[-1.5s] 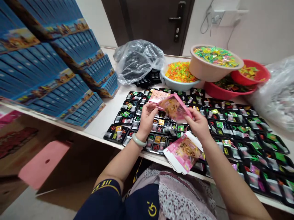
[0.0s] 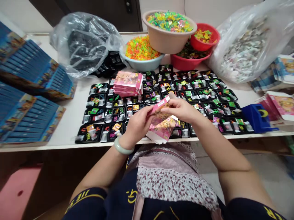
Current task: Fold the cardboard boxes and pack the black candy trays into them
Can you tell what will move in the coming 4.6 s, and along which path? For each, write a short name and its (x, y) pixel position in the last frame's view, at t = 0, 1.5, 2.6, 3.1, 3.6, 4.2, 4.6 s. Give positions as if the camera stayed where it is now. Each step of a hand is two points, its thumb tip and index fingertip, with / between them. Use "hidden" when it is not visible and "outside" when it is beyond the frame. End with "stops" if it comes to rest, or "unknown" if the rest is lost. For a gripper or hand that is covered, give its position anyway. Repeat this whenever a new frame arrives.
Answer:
pink printed cardboard box: (160, 114) (168, 145) hidden hidden (172, 116) (158, 110) (130, 76)
left hand: (154, 117)/(154, 106) (167, 134)/(165, 132) unknown
right hand: (160, 110)/(159, 111) (177, 136)/(178, 136) (272, 119)/(274, 119) (272, 124)/(271, 126) (248, 120)/(243, 121) (161, 107)/(162, 97) (136, 83)/(134, 79)

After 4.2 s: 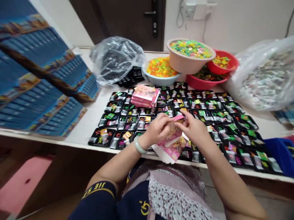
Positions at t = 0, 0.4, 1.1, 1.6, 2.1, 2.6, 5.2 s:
pink printed cardboard box: (172, 126) (152, 90) (144, 89) stops
pink printed cardboard box: (174, 147) (174, 147) (171, 141) (175, 132) (173, 130) (175, 160) hidden
left hand: (168, 125)/(174, 120) (131, 105)/(128, 102) (168, 150)/(169, 137) (165, 134)/(168, 125) (160, 130)/(161, 124) (167, 157)/(170, 148) unknown
right hand: (176, 124)/(177, 114) (154, 97)/(152, 94) (177, 139)/(176, 132) (176, 131)/(176, 131) (179, 136)/(188, 120) (185, 162)/(183, 152) (288, 160)/(282, 160)

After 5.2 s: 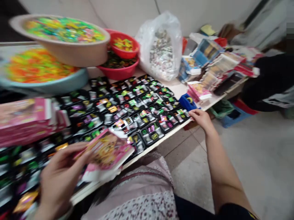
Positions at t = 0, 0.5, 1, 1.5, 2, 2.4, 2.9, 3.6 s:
pink printed cardboard box: hidden (107, 144) (37, 115) (24, 115) stops
pink printed cardboard box: (121, 158) (121, 158) (121, 158) (121, 158) (111, 152) (89, 150) (106, 162) (117, 186)
right hand: (188, 114)/(186, 115) (91, 147)/(94, 129) (25, 137)/(15, 130) (78, 145)/(76, 140) (103, 151)/(102, 147) (64, 164)/(71, 161) (103, 167)/(108, 137) (117, 176)/(116, 171)

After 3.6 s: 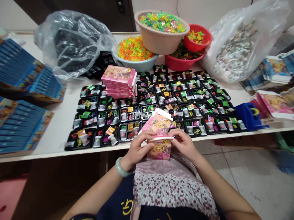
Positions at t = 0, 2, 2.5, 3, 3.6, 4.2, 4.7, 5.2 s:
pink printed cardboard box: (159, 149) hidden hidden (160, 122) (161, 117) (117, 71) stops
pink printed cardboard box: (158, 123) (158, 123) (158, 123) (158, 123) (158, 123) (158, 123) (148, 125) (149, 117)
right hand: (170, 139)/(169, 136) (264, 119)/(265, 122) (264, 123)/(264, 125) (256, 123)/(254, 125) (163, 112)/(164, 100) (119, 75)/(113, 70) (158, 116)/(156, 112) (157, 115)/(157, 113)

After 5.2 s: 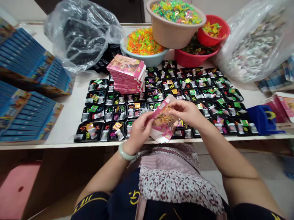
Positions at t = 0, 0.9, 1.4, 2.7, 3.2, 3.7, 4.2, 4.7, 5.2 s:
pink printed cardboard box: (163, 116) (167, 130) (169, 143) hidden hidden (176, 116) (167, 110) (135, 59) (127, 64)
left hand: (153, 121)/(155, 113) (160, 131)/(155, 112) (164, 132)/(165, 122) unknown
right hand: (168, 113)/(167, 111) (178, 131)/(183, 111) (183, 134)/(181, 127) (286, 122)/(284, 121) (284, 126)/(279, 127) (263, 124)/(256, 124) (169, 106)/(168, 94) (138, 72)/(131, 58) (142, 90)/(137, 81)

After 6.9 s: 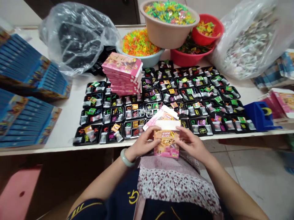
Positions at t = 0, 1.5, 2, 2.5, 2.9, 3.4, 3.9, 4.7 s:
pink printed cardboard box: (166, 141) hidden hidden hidden (175, 116) (128, 79) (107, 63) (118, 60)
right hand: (177, 141)/(175, 129) (271, 121)/(268, 118) (281, 119)/(277, 120) (263, 121)/(259, 122) (176, 111)/(173, 100) (148, 87)/(145, 79) (126, 83)/(119, 77) (164, 114)/(163, 112)

